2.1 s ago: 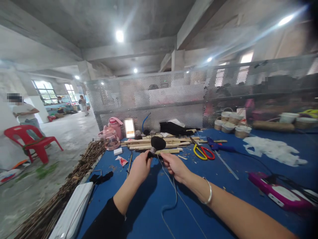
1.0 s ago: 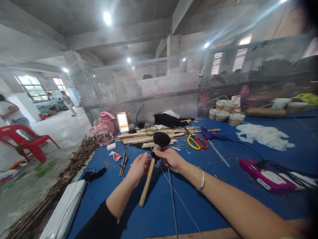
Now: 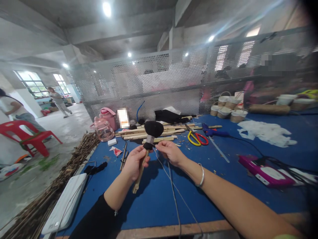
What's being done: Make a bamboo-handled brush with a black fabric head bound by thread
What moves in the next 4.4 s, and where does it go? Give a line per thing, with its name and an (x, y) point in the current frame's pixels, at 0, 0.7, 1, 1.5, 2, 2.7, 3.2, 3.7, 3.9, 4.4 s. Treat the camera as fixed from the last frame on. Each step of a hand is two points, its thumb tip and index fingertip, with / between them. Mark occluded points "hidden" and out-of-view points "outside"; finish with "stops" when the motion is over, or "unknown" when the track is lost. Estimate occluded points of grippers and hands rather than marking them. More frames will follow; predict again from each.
bamboo brush with black fabric head: (148, 147) (153, 146) (150, 147) (154, 153) (145, 146) (144, 146) (154, 154) (153, 148) (152, 147) (151, 146)
grey thread: (172, 185) (172, 186) (172, 187) (174, 188) (178, 185) (176, 188) (177, 190) (177, 188) stops
left hand: (149, 150)/(149, 148) (152, 157)/(151, 146) (152, 153)/(150, 146) (157, 156)/(156, 151) (150, 150)/(150, 148) (148, 149)/(146, 146) (152, 155)/(158, 160) (151, 158)/(151, 150) (148, 157)/(150, 149) (146, 155)/(149, 147)
right hand: (155, 145)/(161, 149) (153, 147)/(156, 151) (154, 146)/(159, 152) (153, 149)/(155, 153) (154, 148)/(158, 154) (152, 147)/(159, 153) (156, 152)/(154, 153) (153, 147)/(159, 155) (155, 148)/(161, 154) (156, 147)/(162, 153)

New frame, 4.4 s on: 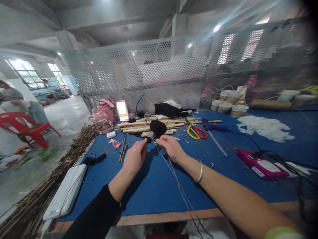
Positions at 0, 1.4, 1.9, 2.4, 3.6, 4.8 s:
bamboo brush with black fabric head: (150, 139) (152, 145) (148, 144) (151, 147) (147, 141) (151, 140)
left hand: (146, 147)/(148, 139) (152, 150)/(152, 145) (149, 147)/(148, 146) (151, 148)/(153, 151) (147, 146)/(149, 139) (151, 145)/(150, 140)
right hand: (156, 139)/(162, 145) (150, 144)/(153, 149) (151, 146)/(155, 147) (152, 146)/(154, 149) (153, 142)/(157, 147) (154, 139)/(156, 145)

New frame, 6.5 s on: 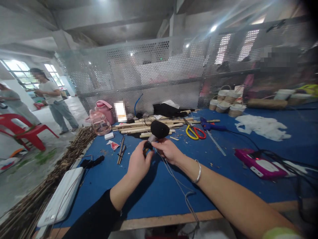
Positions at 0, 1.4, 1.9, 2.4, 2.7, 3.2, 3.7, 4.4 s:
left hand: (152, 149)/(149, 141) (150, 147)/(149, 144) (145, 146)/(143, 140) (150, 146)/(149, 144) (150, 148)/(151, 150) (149, 145)/(149, 145) (149, 144)/(150, 148) (150, 147)/(153, 153)

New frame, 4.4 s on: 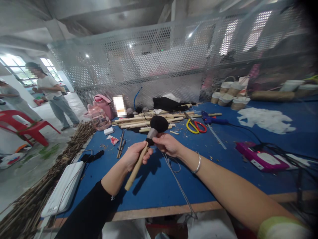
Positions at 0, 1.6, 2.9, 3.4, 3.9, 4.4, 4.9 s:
bamboo brush with black fabric head: (149, 142) (126, 138) (129, 141) (131, 141) (140, 132) (142, 137) (149, 142)
grey thread: (174, 175) (160, 178) (173, 138) (154, 178) (157, 171) (169, 173) (170, 174)
left hand: (149, 141)/(152, 147) (124, 129)/(129, 134) (128, 131)/(132, 137) (135, 133)/(135, 139) (145, 132)/(144, 135) (147, 137)/(141, 139) (148, 138)/(153, 146)
right hand: (152, 138)/(153, 141) (190, 212)/(189, 218) (147, 68)/(146, 71) (163, 125)/(163, 110) (146, 142)/(145, 143) (148, 135)/(156, 142) (151, 138)/(153, 140)

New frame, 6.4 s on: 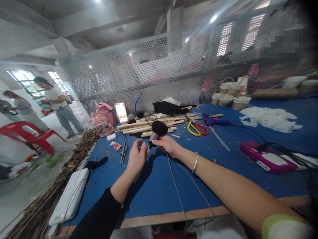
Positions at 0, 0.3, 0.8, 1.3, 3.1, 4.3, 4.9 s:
grey thread: (174, 180) (175, 181) (173, 177) (170, 174) hidden (176, 178) (176, 179)
left hand: (145, 143)/(144, 141) (152, 151)/(150, 142) (151, 144)/(148, 143) (142, 142)/(139, 140) (153, 155)/(150, 143) (151, 147)/(152, 147) (147, 147)/(147, 143)

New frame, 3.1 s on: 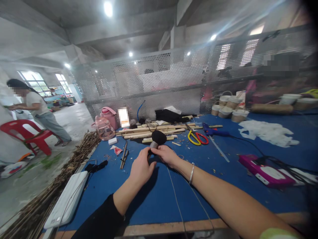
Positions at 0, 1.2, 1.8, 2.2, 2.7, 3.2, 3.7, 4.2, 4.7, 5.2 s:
grey thread: hidden (176, 186) (176, 187) (176, 187) (175, 187) (177, 187) (177, 185) (177, 187) (179, 187) (182, 185)
left hand: (153, 161)/(151, 149) (152, 153)/(152, 153) (148, 153)/(148, 149) (149, 148)/(150, 152) (149, 150)/(154, 155) (150, 152)/(150, 149) (149, 147)/(151, 152) (152, 151)/(152, 153) (152, 150)/(152, 155) (153, 152)/(151, 152)

